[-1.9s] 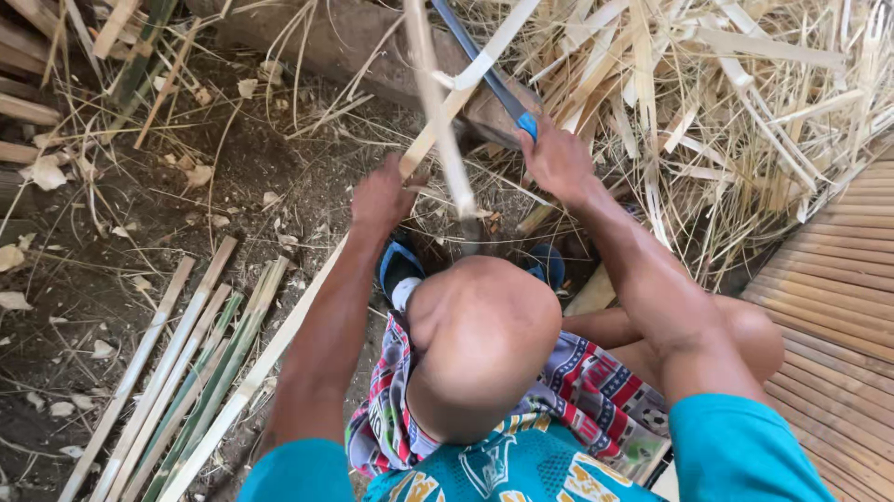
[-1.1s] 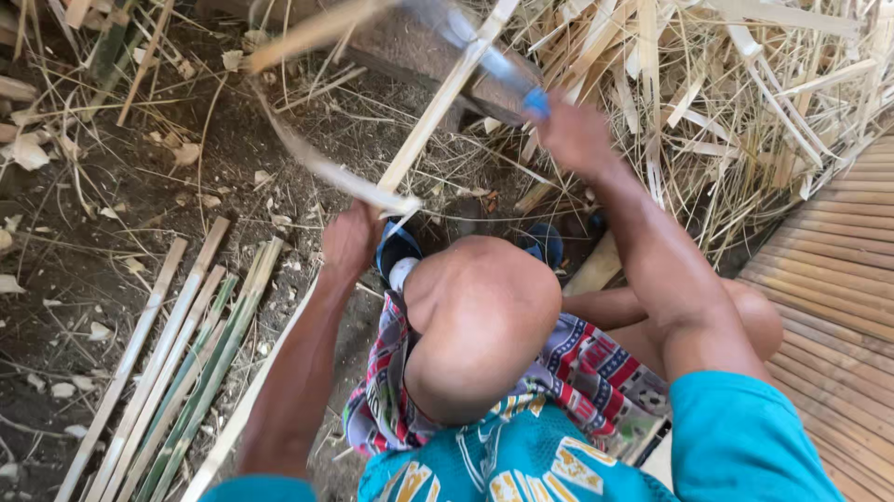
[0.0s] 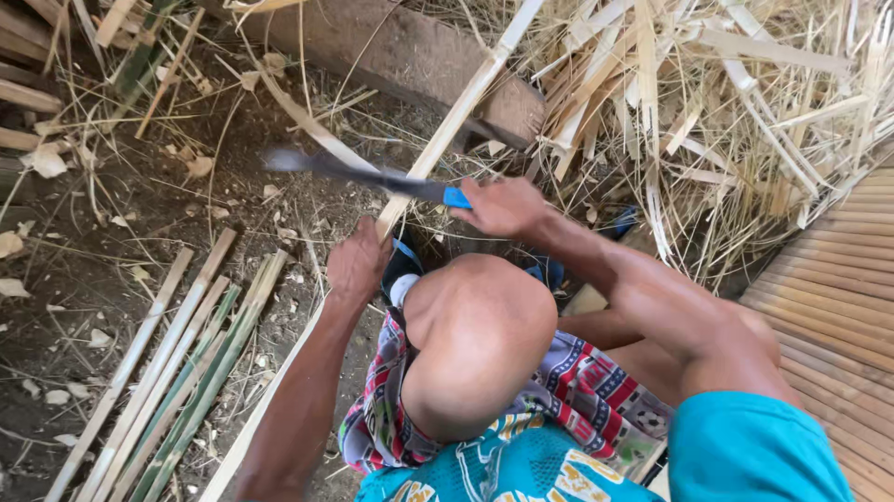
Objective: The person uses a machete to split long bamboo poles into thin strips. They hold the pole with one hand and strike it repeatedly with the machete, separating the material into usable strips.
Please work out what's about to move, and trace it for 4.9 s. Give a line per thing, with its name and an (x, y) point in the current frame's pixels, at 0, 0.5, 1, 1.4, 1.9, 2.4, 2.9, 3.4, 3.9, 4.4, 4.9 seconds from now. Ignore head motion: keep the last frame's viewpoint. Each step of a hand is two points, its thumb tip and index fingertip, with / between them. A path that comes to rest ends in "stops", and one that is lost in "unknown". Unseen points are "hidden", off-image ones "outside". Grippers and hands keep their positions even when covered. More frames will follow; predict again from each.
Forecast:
machete with blue handle: (377, 180) (514, 64) (495, 76) (455, 110) (463, 82) (516, 62) (527, 54) (443, 144) (568, 43) (516, 56) (499, 64)
long bamboo strip: (384, 223) (390, 208) (381, 219) (380, 219) (393, 209) (380, 224) (377, 228) (395, 207) (386, 232) (393, 212) (388, 225)
bunch of bamboo shavings: (321, 137) (348, 140) (339, 178) (343, 191) (362, 177) (341, 232) (342, 237) (394, 154) (352, 233) (376, 167) (357, 230)
left hand: (383, 242)/(362, 238) (415, 183)/(397, 179) (384, 234)/(362, 219) (391, 240)/(384, 227) (418, 195)/(403, 178) (375, 259)/(356, 249) (369, 257)/(364, 243) (428, 186)/(413, 172) (372, 268)/(354, 254) (410, 223)/(395, 211) (373, 258)/(360, 247)
right hand: (468, 190)/(484, 186) (539, 116)/(557, 116) (531, 133)/(551, 120) (520, 151)/(541, 151) (517, 156)/(538, 166) (554, 117)/(581, 117) (567, 119)/(593, 116) (530, 165)/(546, 154) (586, 94)/(615, 100) (555, 131)/(583, 126) (547, 132)/(571, 134)

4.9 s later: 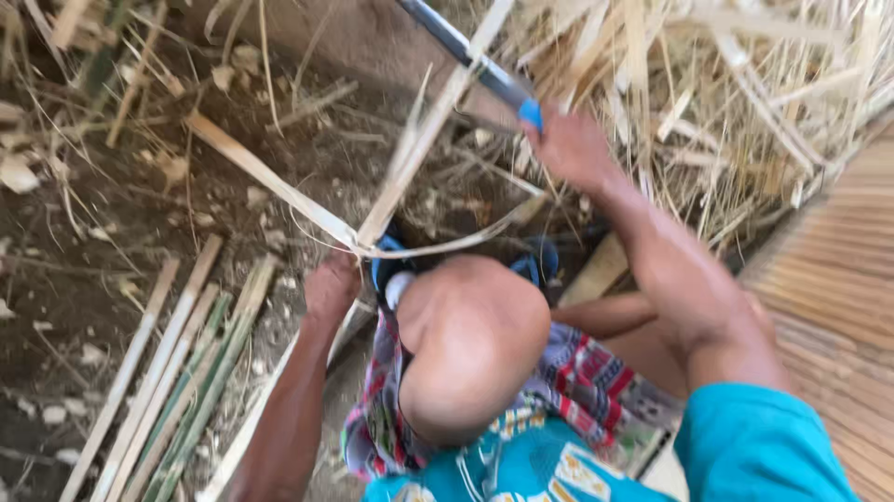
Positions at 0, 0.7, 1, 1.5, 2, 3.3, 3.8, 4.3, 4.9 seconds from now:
machete with blue handle: (472, 56) (409, 111) (473, 70) (433, 73) (481, 48) (447, 74) (486, 66) (497, 81) (490, 88)
long bamboo strip: (373, 227) (363, 232) (364, 232) (362, 229) (366, 234) (356, 235) (354, 240) (331, 262) (337, 263)
bunch of bamboo shavings: (342, 234) (344, 187) (336, 214) (362, 191) (348, 217) (361, 205) (366, 205) (363, 170) (367, 158)
left hand: (361, 261)/(346, 251) (378, 223)/(363, 215) (377, 244)/(355, 240) (381, 252)/(355, 247) (359, 271)/(339, 247) (367, 245)/(365, 255) (354, 253)/(351, 238) (376, 187)/(368, 187) (333, 167)/(338, 182)
right hand: (526, 123)/(551, 124) (466, 183)/(489, 176) (526, 123)/(547, 123) (489, 138)/(511, 135) (531, 106)/(559, 101) (489, 134)/(506, 145) (527, 112)/(546, 110) (506, 146)/(515, 162) (486, 179)/(499, 186)

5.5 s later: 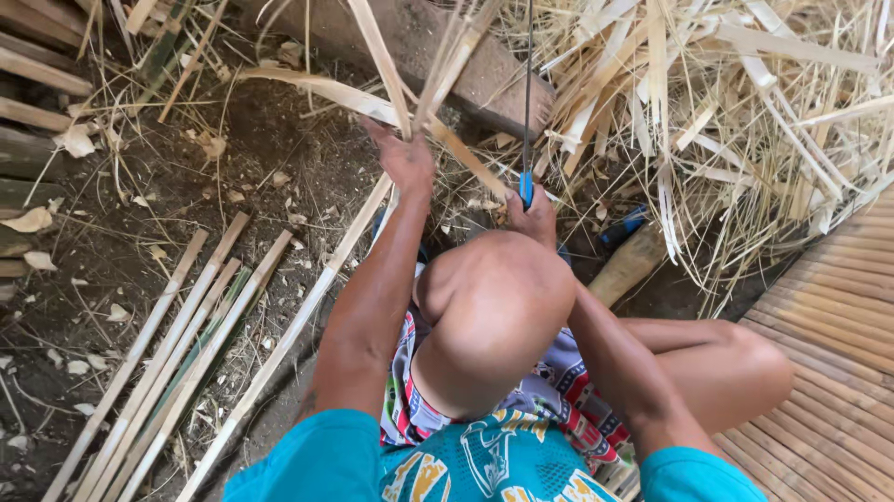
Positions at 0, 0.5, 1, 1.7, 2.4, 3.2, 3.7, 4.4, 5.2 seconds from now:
machete with blue handle: (528, 105) (460, 149) (516, 111) (588, 115) (537, 86) (526, 94) (554, 111) (735, 132) (529, 45)
long bamboo strip: (349, 240) (349, 240) (349, 240) (349, 240) (349, 240) (349, 240) (349, 240) (419, 142) (366, 166)
bunch of bamboo shavings: (405, 119) (412, 125) (430, 101) (545, 83) (559, 75) outside outside hidden hidden
left hand: (420, 131)/(358, 113) (433, 140)/(429, 143) (437, 98)/(448, 108) (495, 114)/(491, 97) (489, 116)/(483, 114) outside outside (459, 100)/(452, 85) (381, 168)/(359, 175)
right hand: (510, 189)/(520, 190) (493, 208)/(507, 209) (527, 195)/(536, 196) (566, 176)/(574, 165) (552, 174)/(564, 173) (535, 183)/(539, 195) (547, 193)/(552, 197) (693, 158)/(741, 123) (516, 147)/(534, 126)

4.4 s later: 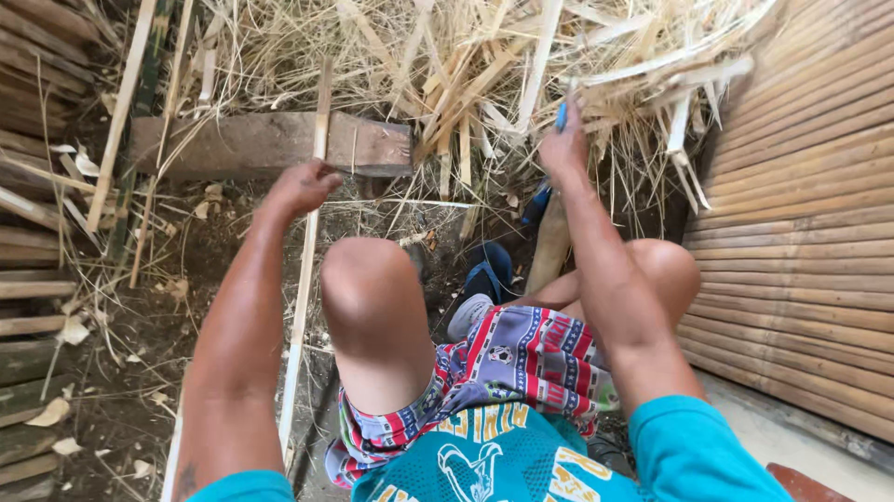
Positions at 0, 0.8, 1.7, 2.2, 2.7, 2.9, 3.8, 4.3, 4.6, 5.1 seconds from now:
machete with blue handle: (567, 103) (375, 119) (358, 139) (356, 150) (360, 145) (352, 147) (359, 146) (301, 229) (299, 197) (290, 256)
long bamboo strip: (310, 223) (304, 263) (281, 269) (291, 306) (310, 278) (309, 280) (279, 270) (304, 250) (303, 252) (310, 254)
left hand: (341, 180)/(336, 172) (318, 259)/(306, 273) (290, 184)/(256, 173) (297, 313)/(291, 325) (296, 235)/(275, 225) (311, 283)/(307, 288) (296, 284)/(271, 270) (311, 290)/(319, 289) (306, 299)/(314, 310) (307, 315)/(314, 323)
right hand: (549, 136)/(568, 94) (404, 193)/(411, 172) (393, 201)/(398, 178) (395, 212)/(403, 195) (395, 206)/(403, 190) (388, 207)/(397, 192) (409, 199)/(415, 183) (373, 244)/(389, 231) (365, 216)/(389, 204) (375, 230)/(387, 213)

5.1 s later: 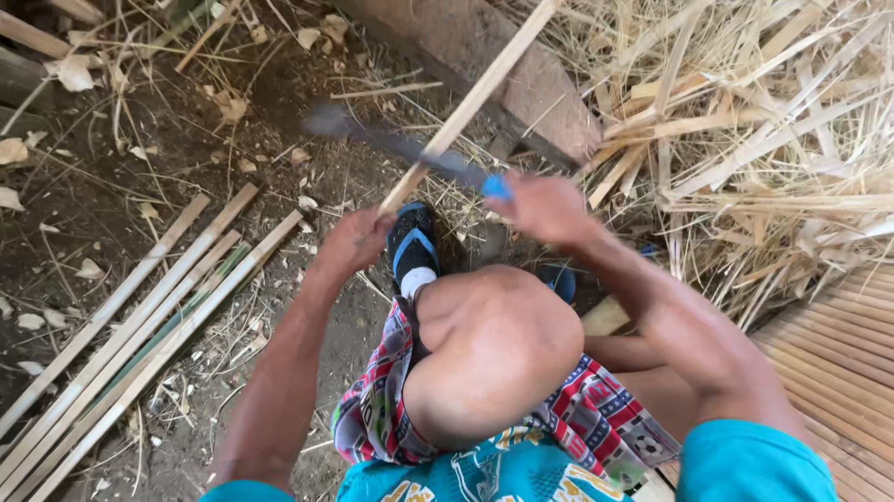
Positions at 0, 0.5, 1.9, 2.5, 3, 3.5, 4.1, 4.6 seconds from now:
machete with blue handle: (408, 151) (402, 177) (454, 115) (444, 149) (462, 105) (571, 57) (516, 75) (522, 64)
long bamboo strip: (426, 160) (428, 155) (419, 162) (409, 167) (430, 167) (406, 188) (409, 185) (440, 155)
left hand: (383, 219)/(379, 227) (393, 207)/(383, 208) (393, 206)/(379, 204) (374, 223)/(360, 219) (405, 208)/(407, 215) (384, 234)/(376, 236) (395, 222)/(389, 207) (448, 169)/(446, 145)
right hand: (516, 189)/(534, 177) (496, 202)/(524, 188) (507, 190)/(530, 183) (546, 177)/(566, 168) (521, 186)/(542, 184) (589, 122)/(613, 130) (563, 157)/(589, 155) (553, 149)/(573, 151)

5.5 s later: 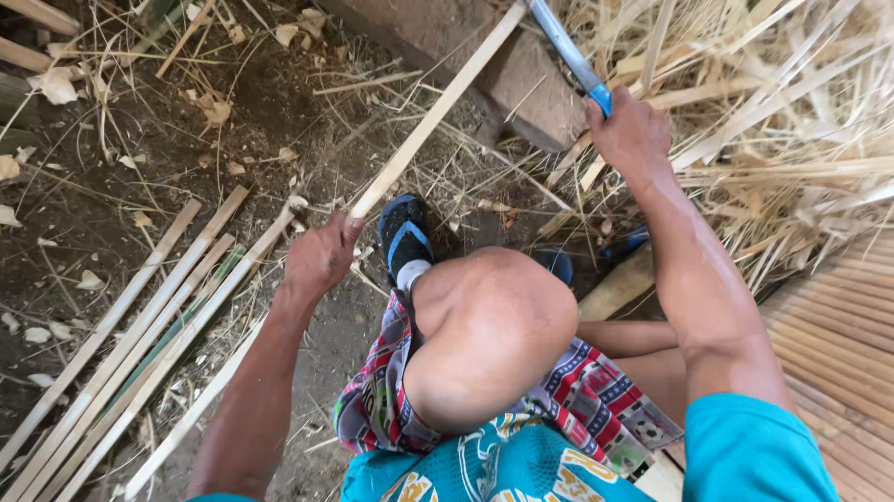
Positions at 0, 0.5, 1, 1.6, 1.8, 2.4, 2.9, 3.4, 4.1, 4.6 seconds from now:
machete with blue handle: (566, 46) (528, 57) (414, 185) (453, 103) (574, 46) (594, 39) (512, 60) (536, 52) (455, 109) (611, 31)
long bamboo strip: (356, 216) (360, 226) (374, 217) (377, 214) (359, 217) (358, 212) (379, 181) (391, 192) (385, 212) (370, 219)
left hand: (359, 222)/(347, 230) (367, 229)/(358, 229) (375, 223)/(368, 219) (377, 220)/(375, 206) (357, 229)/(353, 215) (374, 222)/(354, 214) (441, 123)/(431, 114) (431, 158)/(426, 125) (396, 218)/(387, 213) (378, 232)/(361, 218)
right hand: (577, 116)/(605, 122) (558, 134)/(575, 138) (530, 171)/(550, 157) (515, 190)/(539, 184) (576, 136)/(592, 128) (609, 101)/(629, 113) (543, 143)/(570, 140) (567, 123)/(587, 124) (534, 176)/(554, 167) (602, 100)/(619, 110)

